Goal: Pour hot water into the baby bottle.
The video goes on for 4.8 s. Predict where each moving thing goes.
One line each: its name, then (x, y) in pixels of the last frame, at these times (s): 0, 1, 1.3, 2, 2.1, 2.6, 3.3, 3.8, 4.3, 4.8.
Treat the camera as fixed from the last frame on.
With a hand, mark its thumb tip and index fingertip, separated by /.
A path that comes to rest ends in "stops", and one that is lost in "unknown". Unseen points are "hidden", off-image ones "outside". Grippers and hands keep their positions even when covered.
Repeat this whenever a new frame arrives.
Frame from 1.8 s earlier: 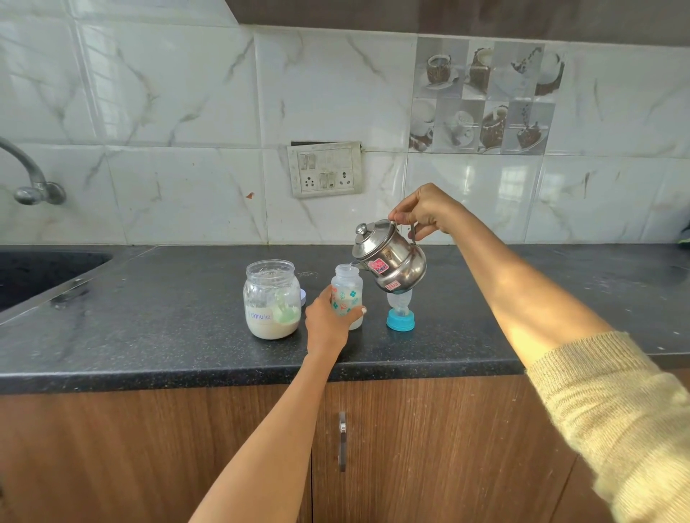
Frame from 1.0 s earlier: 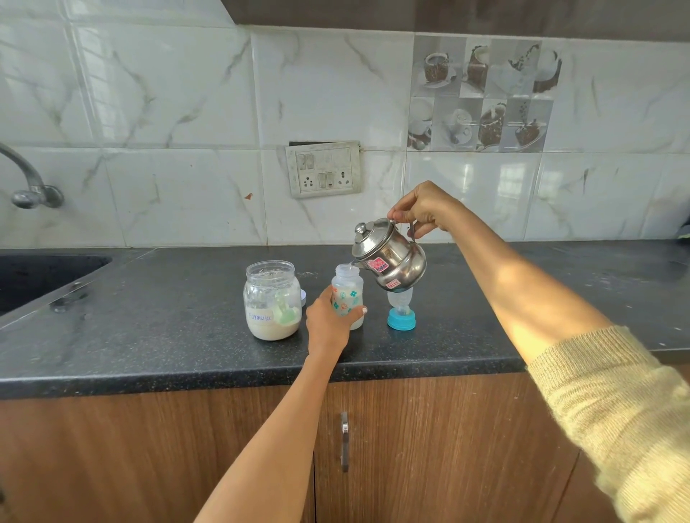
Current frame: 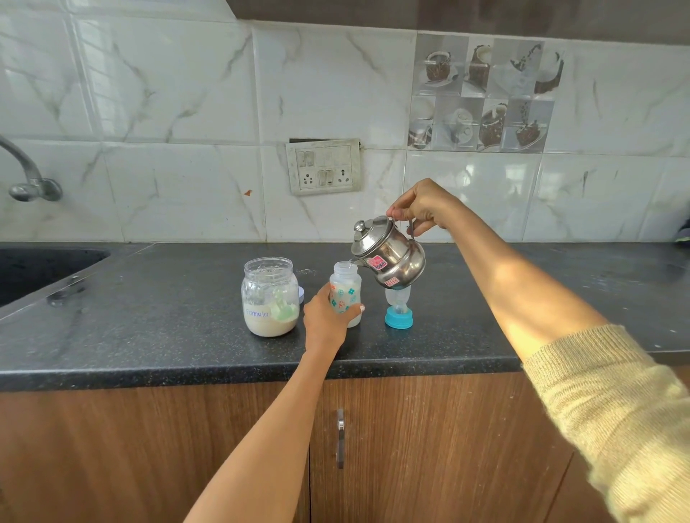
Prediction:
right hand: (391, 220)/(389, 214) (391, 218)/(389, 213) (391, 218)/(388, 213) (389, 216)/(387, 213) (389, 216)/(387, 213) (391, 216)/(386, 212) (389, 217)/(384, 211) (387, 216)/(385, 211) (400, 226)/(394, 223) (408, 238)/(404, 234)

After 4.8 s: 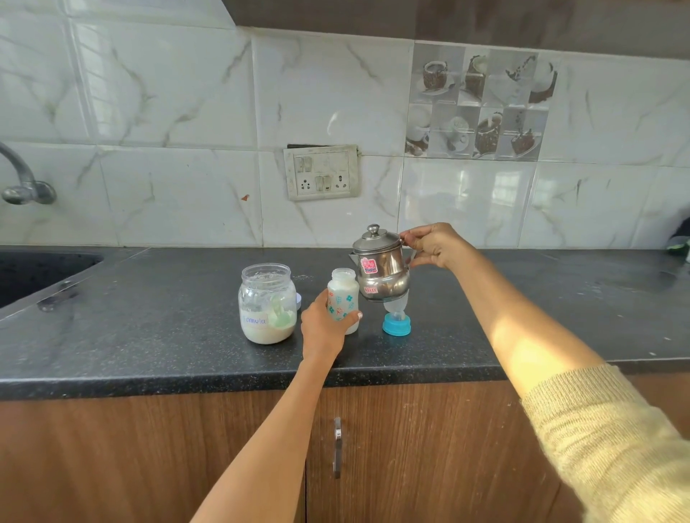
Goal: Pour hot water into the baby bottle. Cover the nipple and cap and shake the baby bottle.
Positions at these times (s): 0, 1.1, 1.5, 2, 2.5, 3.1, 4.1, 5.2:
small steel kettle: (381, 266) (346, 249) stops
bottle nipple with blue ring: (397, 322) (397, 322) (397, 322) (397, 322) (396, 325) (381, 277) (340, 278) (343, 271)
right hand: (406, 245)/(402, 241) (367, 248)/(368, 249) (371, 255)/(369, 253) (377, 245)/(383, 239) (369, 314)/(375, 294) (369, 275)/(370, 264) (340, 289)/(324, 277) (343, 285)/(338, 264)

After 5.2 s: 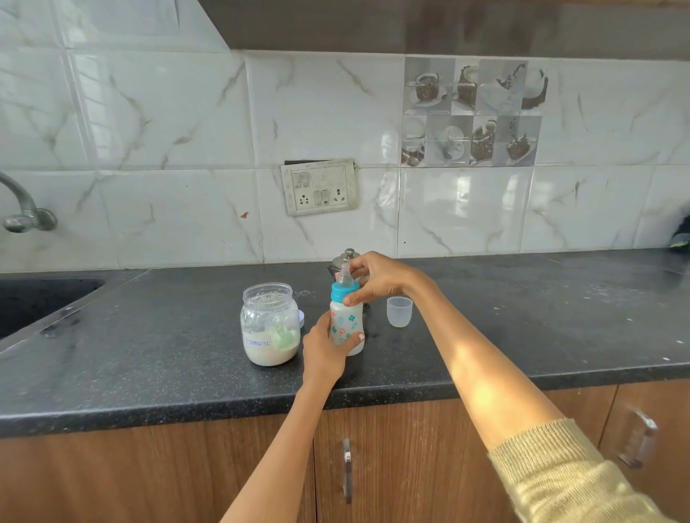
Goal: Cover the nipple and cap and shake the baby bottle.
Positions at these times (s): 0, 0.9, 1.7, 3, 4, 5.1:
right hand: (346, 302)/(340, 280) (340, 298)/(336, 274) (349, 295)/(345, 262) (330, 293)/(343, 265) (347, 300)/(338, 279) (342, 296)/(343, 265)

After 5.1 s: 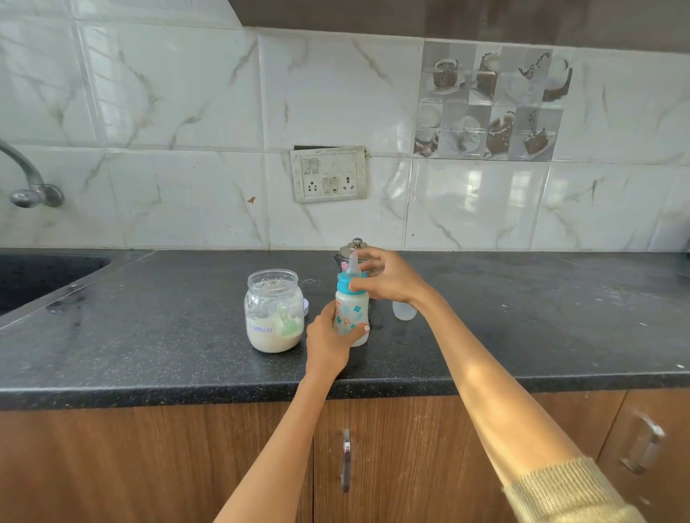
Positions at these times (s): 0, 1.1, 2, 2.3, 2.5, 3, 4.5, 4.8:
clear plastic bottle cap: (403, 311) (361, 241) (352, 268) (353, 275) (352, 267) (353, 269) (350, 258) (351, 272)
right hand: (348, 285)/(351, 254) (382, 248)/(347, 236) (335, 283)/(345, 269) (320, 275)/(351, 265) (334, 277)/(318, 255) (343, 297)/(330, 271) (372, 289)/(338, 281) (373, 297)/(339, 291)

